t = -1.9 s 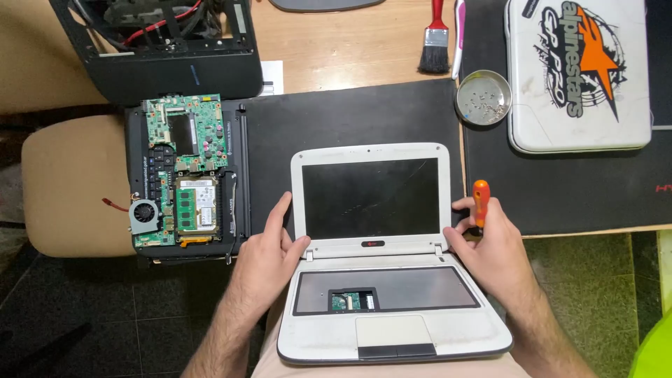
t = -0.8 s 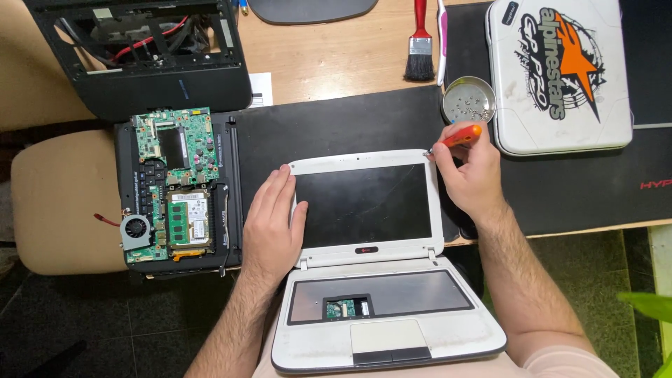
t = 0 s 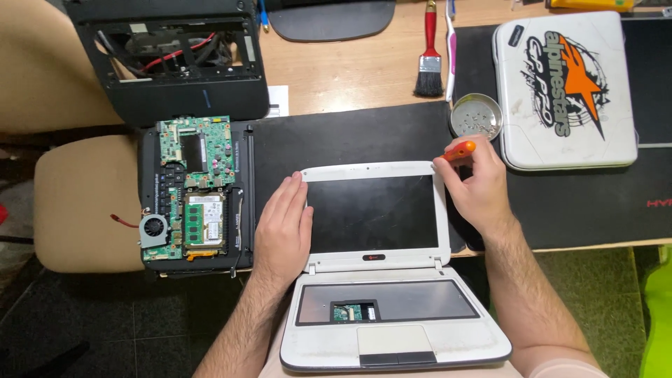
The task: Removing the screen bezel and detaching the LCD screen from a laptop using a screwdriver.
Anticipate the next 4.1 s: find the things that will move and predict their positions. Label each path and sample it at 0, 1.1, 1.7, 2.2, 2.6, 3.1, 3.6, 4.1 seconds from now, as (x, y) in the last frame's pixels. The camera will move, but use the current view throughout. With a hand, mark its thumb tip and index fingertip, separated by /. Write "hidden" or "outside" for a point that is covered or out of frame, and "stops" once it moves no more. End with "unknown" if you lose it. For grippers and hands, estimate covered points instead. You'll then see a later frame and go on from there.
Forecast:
right hand: (440, 157)/(453, 148) (474, 142)/(464, 135) (467, 149)/(471, 146) (480, 138)/(462, 131) (481, 136)/(459, 134) (466, 145)/(463, 142) (473, 137)/(450, 135) (465, 146)/(462, 136)

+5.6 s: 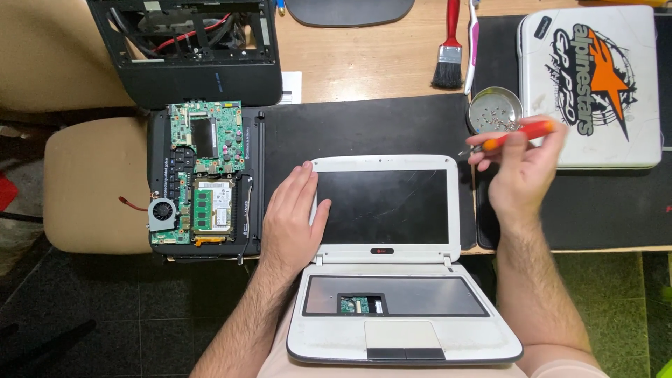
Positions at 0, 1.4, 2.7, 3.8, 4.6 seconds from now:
orange and red screwdriver: (509, 138) (319, 129) (313, 162) (312, 149) (314, 148)
right hand: (519, 130)/(522, 127) (311, 146)/(311, 107) (309, 159)/(287, 156) (318, 139)/(301, 140) (309, 152)/(302, 133)

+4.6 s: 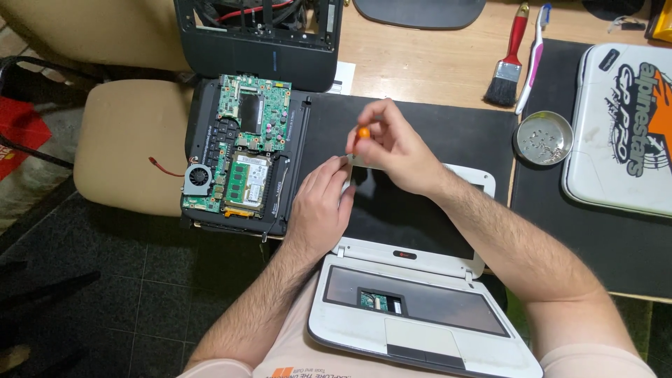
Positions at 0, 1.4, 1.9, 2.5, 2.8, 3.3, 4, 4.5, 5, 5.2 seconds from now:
orange and red screwdriver: (359, 140) (384, 125) (602, 114) (559, 196) (509, 258) (385, 221) (353, 246) (362, 253) (356, 262) (350, 258)
left hand: (353, 186)/(351, 168) (351, 186)/(350, 167) (345, 185)/(350, 167) (345, 186)/(351, 167) (335, 188)/(350, 168) (333, 195)/(348, 171) stops
right hand: (355, 142)/(350, 123) (381, 126)/(379, 119) (569, 111)/(574, 113) (545, 195)/(535, 191) (493, 267)/(534, 233) (378, 234)/(389, 199) (353, 250)/(350, 234) (360, 270)/(348, 246) (353, 279)/(344, 260) (355, 260)/(337, 261)

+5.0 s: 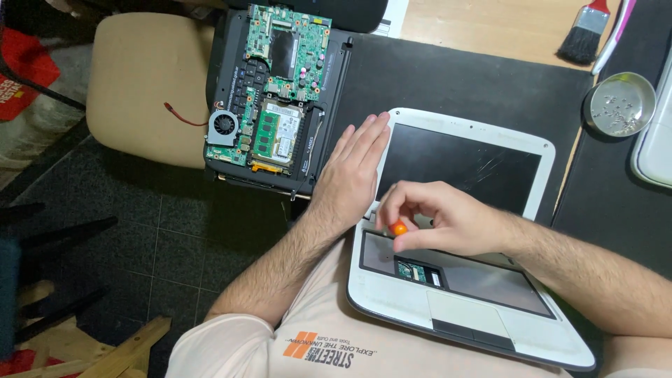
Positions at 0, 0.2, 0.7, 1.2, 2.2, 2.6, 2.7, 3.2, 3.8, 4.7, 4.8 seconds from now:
orange and red screwdriver: (396, 226) (389, 221) (396, 230) (390, 223) (392, 226) (392, 216) (391, 209) (405, 201) outside outside (670, 152)
right hand: (392, 244)/(382, 223) (395, 224)/(374, 224) (390, 248)/(384, 225) (392, 229)/(379, 232) (386, 243)/(378, 219) (387, 230)/(378, 218) (391, 211)/(373, 216) (396, 208)/(389, 196) (648, 89)/(647, 100) (665, 139)/(639, 133) (649, 151)/(612, 140)

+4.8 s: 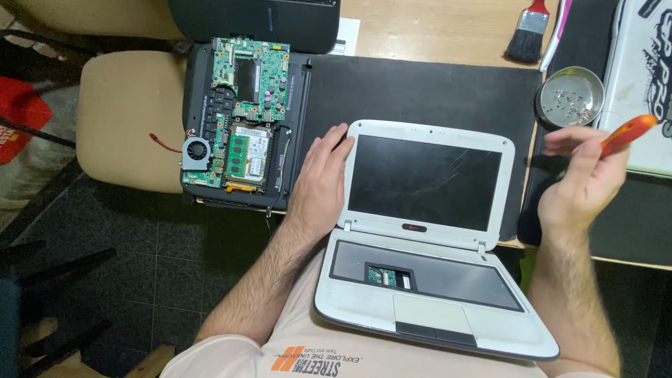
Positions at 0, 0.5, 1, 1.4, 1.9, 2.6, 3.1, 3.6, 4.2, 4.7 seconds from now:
orange and red screwdriver: (617, 140) (583, 149) (420, 96) (376, 84) (368, 91) (351, 93) (383, 66) (581, 126) (562, 128) (552, 125)
left hand: (336, 163)/(351, 137) (339, 159)/(358, 125) (346, 155)/(356, 130) (344, 151)/(355, 134) (347, 155)/(354, 138) (355, 157)/(353, 136) (354, 158)/(356, 131) (351, 155)/(371, 128) stops
right hand: (596, 141)/(567, 133) (568, 149)/(547, 152) (404, 115)/(410, 97) (359, 108)/(372, 62) (356, 115)/(362, 66) (351, 117)/(334, 68) (369, 97)/(373, 26) (538, 130)/(620, 103) (526, 131)/(605, 102) (518, 133)/(577, 101)

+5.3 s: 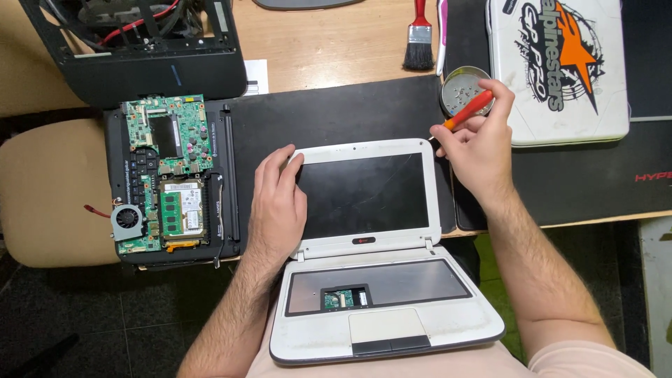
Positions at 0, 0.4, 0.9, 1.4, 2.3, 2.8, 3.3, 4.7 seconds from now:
orange and red screwdriver: (463, 113) (461, 110) (399, 104) (324, 106) (408, 105) (408, 105) (403, 120) (344, 105)
left hand: (290, 184)/(301, 156) (290, 185)/(301, 156) (288, 185)/(281, 147) (289, 186)/(287, 150) (308, 166)/(310, 147) (308, 167)/(310, 147) (310, 168)/(311, 147) (311, 167)/(302, 147)
right hand: (439, 130)/(481, 83) (435, 137)/(483, 73) (373, 135)/(405, 69) (317, 139)/(319, 72) (392, 134)/(410, 74) (392, 135)/(410, 73) (389, 137)/(402, 95) (335, 141)/(337, 71)

